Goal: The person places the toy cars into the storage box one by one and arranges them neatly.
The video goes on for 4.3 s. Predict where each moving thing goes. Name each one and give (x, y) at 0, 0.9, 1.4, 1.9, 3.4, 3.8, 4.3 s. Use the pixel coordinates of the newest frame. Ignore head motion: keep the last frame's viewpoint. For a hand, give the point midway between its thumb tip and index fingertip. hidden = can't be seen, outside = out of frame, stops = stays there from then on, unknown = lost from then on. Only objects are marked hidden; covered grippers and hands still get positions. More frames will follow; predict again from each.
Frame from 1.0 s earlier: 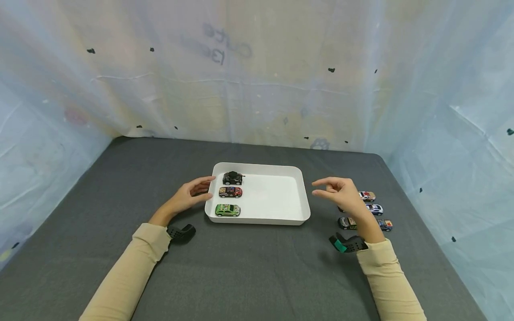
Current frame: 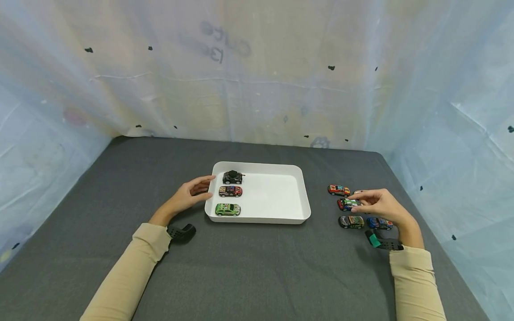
gray and green toy race car: (351, 222) (350, 221) (351, 222) (350, 219) (321, 199) (308, 202) (295, 203)
right hand: (349, 207) (351, 220) (351, 222) (349, 220) (322, 203) (308, 205) (297, 205)

